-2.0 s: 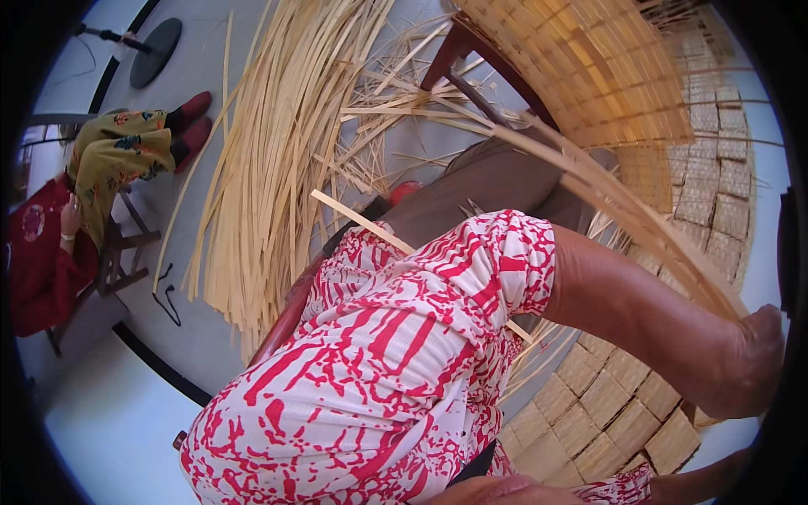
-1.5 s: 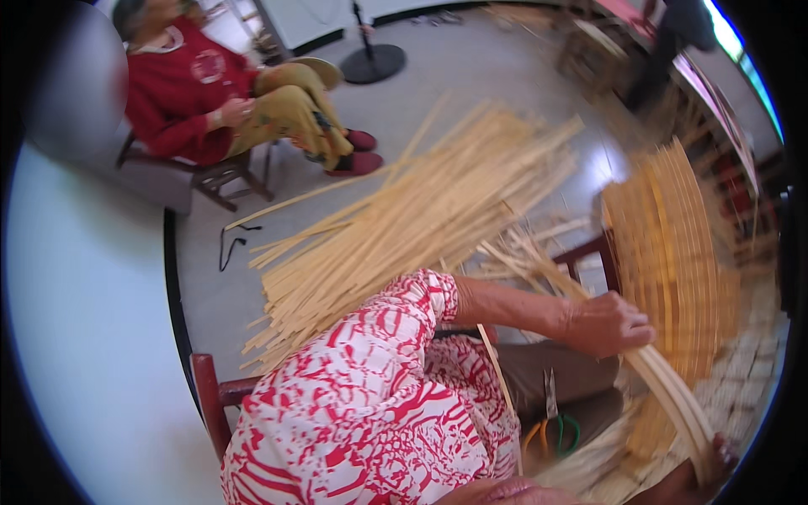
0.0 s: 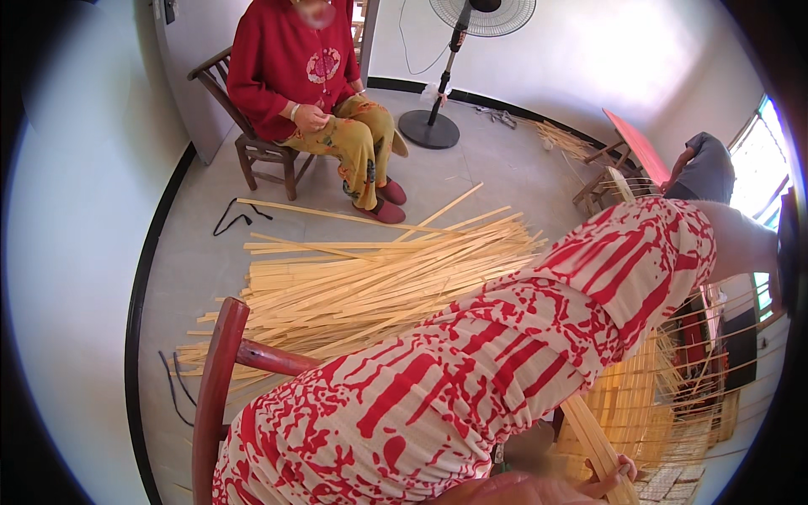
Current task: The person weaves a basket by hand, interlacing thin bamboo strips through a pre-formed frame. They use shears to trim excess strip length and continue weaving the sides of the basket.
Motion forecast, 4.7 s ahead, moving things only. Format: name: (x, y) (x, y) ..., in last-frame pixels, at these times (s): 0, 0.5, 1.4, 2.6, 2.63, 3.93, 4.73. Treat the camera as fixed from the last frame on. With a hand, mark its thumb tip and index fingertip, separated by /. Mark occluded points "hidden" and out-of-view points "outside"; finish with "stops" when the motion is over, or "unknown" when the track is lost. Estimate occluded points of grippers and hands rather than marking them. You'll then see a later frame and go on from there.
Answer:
bundle of bamboo strips: (593, 442) (581, 423) (585, 399) (573, 415) (576, 415) (575, 416) (570, 441)
single short bamboo strip: (472, 405) (472, 405) (472, 405) (472, 405) (472, 405) (571, 374) hidden
left hand: (767, 304)/(770, 250) (528, 414)/(587, 386) (546, 395)/(557, 382) (529, 400)/(528, 397) (530, 401)/(529, 397) (547, 496)/(554, 488) (529, 475)/(548, 467)
right hand: (622, 463)/(624, 456) (619, 452)/(616, 445) (634, 390)/(639, 384) (582, 396)/(575, 401) (582, 396)/(575, 400) outside (563, 455)/(554, 444)

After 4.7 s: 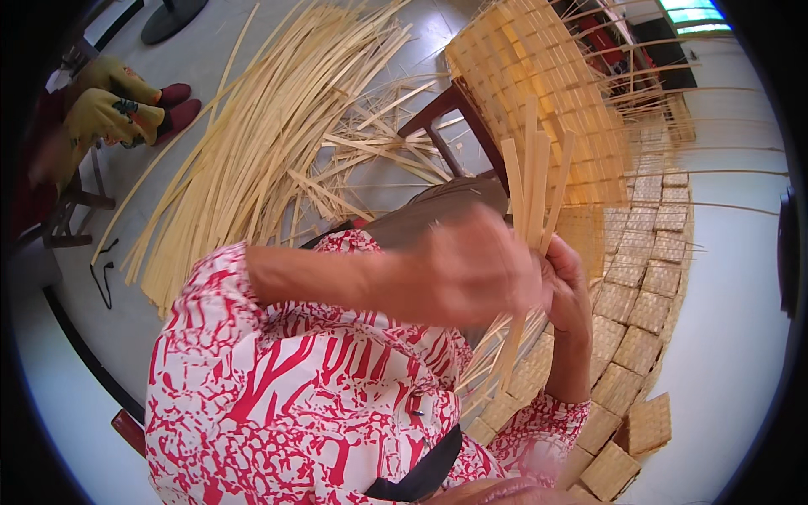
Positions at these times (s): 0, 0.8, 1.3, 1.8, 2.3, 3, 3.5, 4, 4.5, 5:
bundle of bamboo strips: (530, 234) (487, 252) (484, 253) (473, 250) (475, 253) (474, 248) (471, 246) (481, 231) (523, 222) (495, 208)
left hand: (504, 311)/(521, 295) (482, 184)/(500, 145) (476, 187)/(490, 155) (464, 175)/(479, 155) (462, 180)/(478, 157) (462, 176)/(478, 141) (459, 165)/(472, 139) (462, 111)/(471, 107) outside (444, 11)/(448, 10)
right hand: (532, 250)/(512, 234) (488, 261)/(469, 252) (487, 259)/(467, 248) (471, 255)/(456, 247) (517, 247)/(499, 228) (491, 246)/(447, 246) (486, 241)/(443, 238) (503, 227)/(452, 222) (519, 296)/(501, 284) (515, 286)/(486, 284)

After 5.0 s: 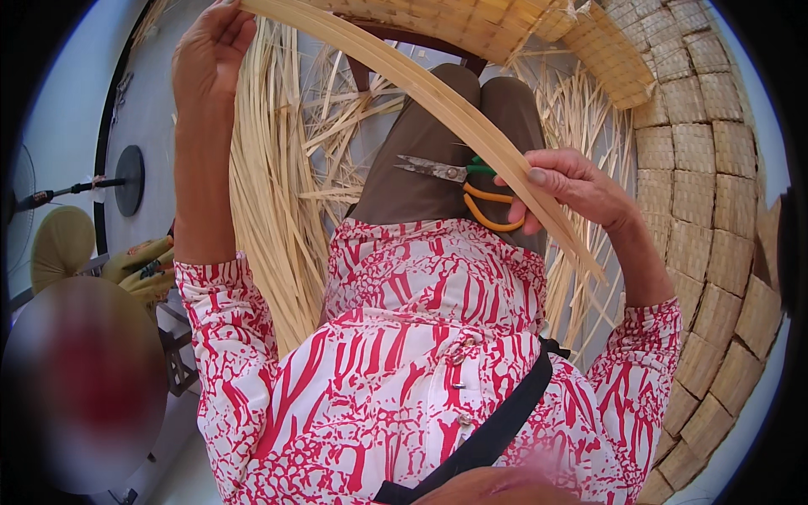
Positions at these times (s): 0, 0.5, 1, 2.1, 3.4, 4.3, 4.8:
bundle of bamboo strips: (436, 98) (419, 7) outside outside outside (367, 38) (316, 112)
left hand: (219, 12)/(226, 4) outside unknown
right hand: (531, 167)/(502, 182) (576, 123)/(562, 132) outside (624, 8)/(604, 14) outside (525, 93)/(516, 103) (448, 121)/(447, 134)

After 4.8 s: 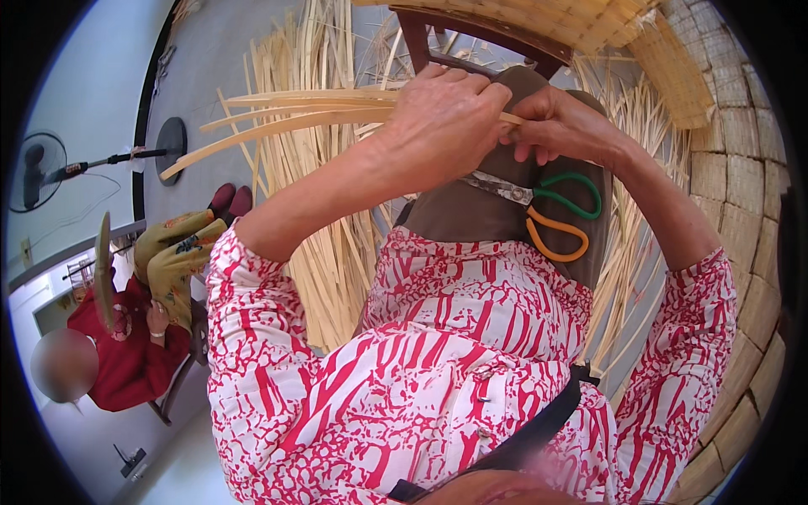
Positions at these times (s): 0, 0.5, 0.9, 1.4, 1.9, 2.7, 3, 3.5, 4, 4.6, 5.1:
bundle of bamboo strips: (379, 107) (398, 125) (397, 123) (405, 131) (497, 123) (497, 123) (495, 127) (462, 167) (409, 191) (409, 213) (411, 220)
green and orange handled shears: (537, 205) (537, 205) (537, 205) (537, 205) (529, 197) (539, 199) (531, 192) (503, 221) (498, 220) (516, 228) (521, 229)
left hand: (492, 120)/(498, 98) (502, 129)/(489, 127) (493, 128)/(487, 122) (504, 132)/(487, 139) (500, 127)/(492, 141) (521, 126)/(513, 141) (513, 128)/(505, 141) (486, 162)/(477, 174) (470, 167)/(457, 189) (493, 177)/(481, 200) (501, 182)/(489, 207)
right hand: (514, 132)/(509, 144) (509, 140)/(513, 153) (511, 130)/(514, 143) (530, 144)/(533, 126) (549, 224)/(553, 190) (532, 213)/(522, 203) (509, 209)/(509, 202) (498, 245)/(498, 237) (480, 237)/(484, 240) (501, 240)/(508, 243) (502, 233)/(508, 248)

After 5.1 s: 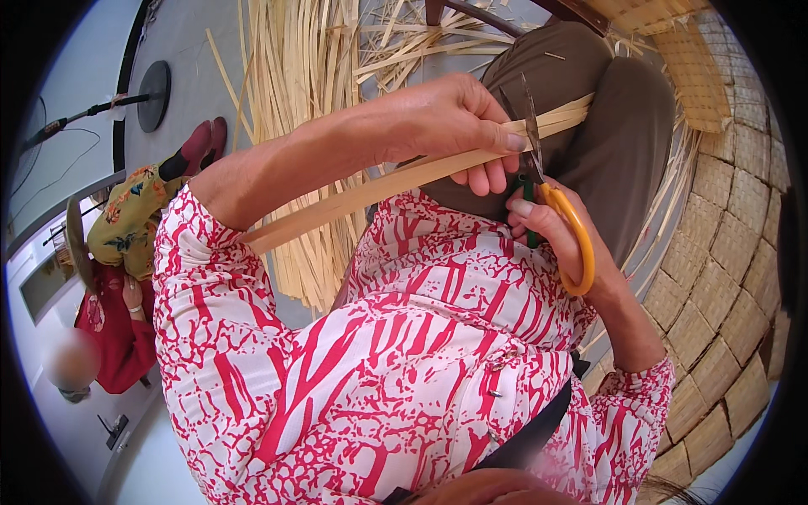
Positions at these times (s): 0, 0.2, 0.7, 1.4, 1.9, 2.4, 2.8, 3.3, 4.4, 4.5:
bundle of bamboo strips: (417, 174) (417, 175) (375, 193) (373, 170) (528, 56) hidden hidden hidden hidden hidden
green and orange handled shears: (543, 199) (544, 197) (571, 212) (561, 224) stops
left hand: (530, 142)/(509, 170) (529, 139)/(511, 169) (479, 158)/(466, 183) (462, 135)/(452, 154) (538, 72)/(534, 67) unknown
right hand: (521, 200)/(523, 218) (524, 199)/(526, 214) (550, 229)/(584, 223) (583, 142)/(575, 107) (582, 106)/(584, 101) unknown

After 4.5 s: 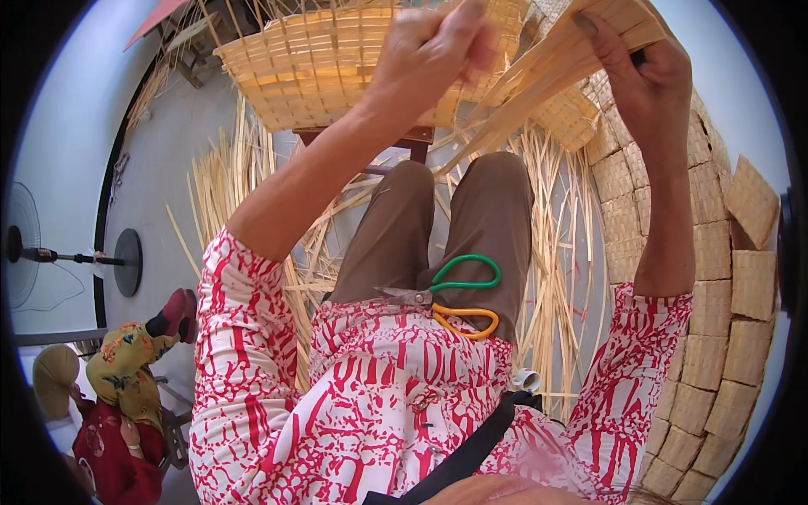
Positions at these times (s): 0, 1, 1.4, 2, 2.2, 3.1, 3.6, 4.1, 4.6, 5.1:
bundle of bamboo strips: (549, 66) (438, 175) (393, 161) (358, 215) (369, 224) (369, 256) (352, 261) (337, 255) (329, 264) (329, 269)
green and orange handled shears: (442, 298) (442, 298) (426, 291) (504, 288) (477, 284) (445, 280) (427, 287) (412, 281) (405, 298) (413, 282)
left hand: (488, 25)/(503, 50) (462, 156)/(467, 159) (381, 195)/(388, 187) (332, 264)/(341, 254) (340, 269)/(348, 259) (335, 297)/(346, 290) (319, 300)/(326, 297) (314, 282)/(315, 282) (300, 290)/(300, 292) (303, 296)/(303, 299)
right hand: (586, 17)/(586, 11) (323, 326)/(321, 310) (426, 297)/(427, 283) (479, 316)/(487, 276) (461, 314)/(469, 281) (431, 294)/(433, 282) (414, 290)/(424, 300) (407, 270)/(407, 304) (406, 310)/(404, 314) (397, 275)/(409, 306)

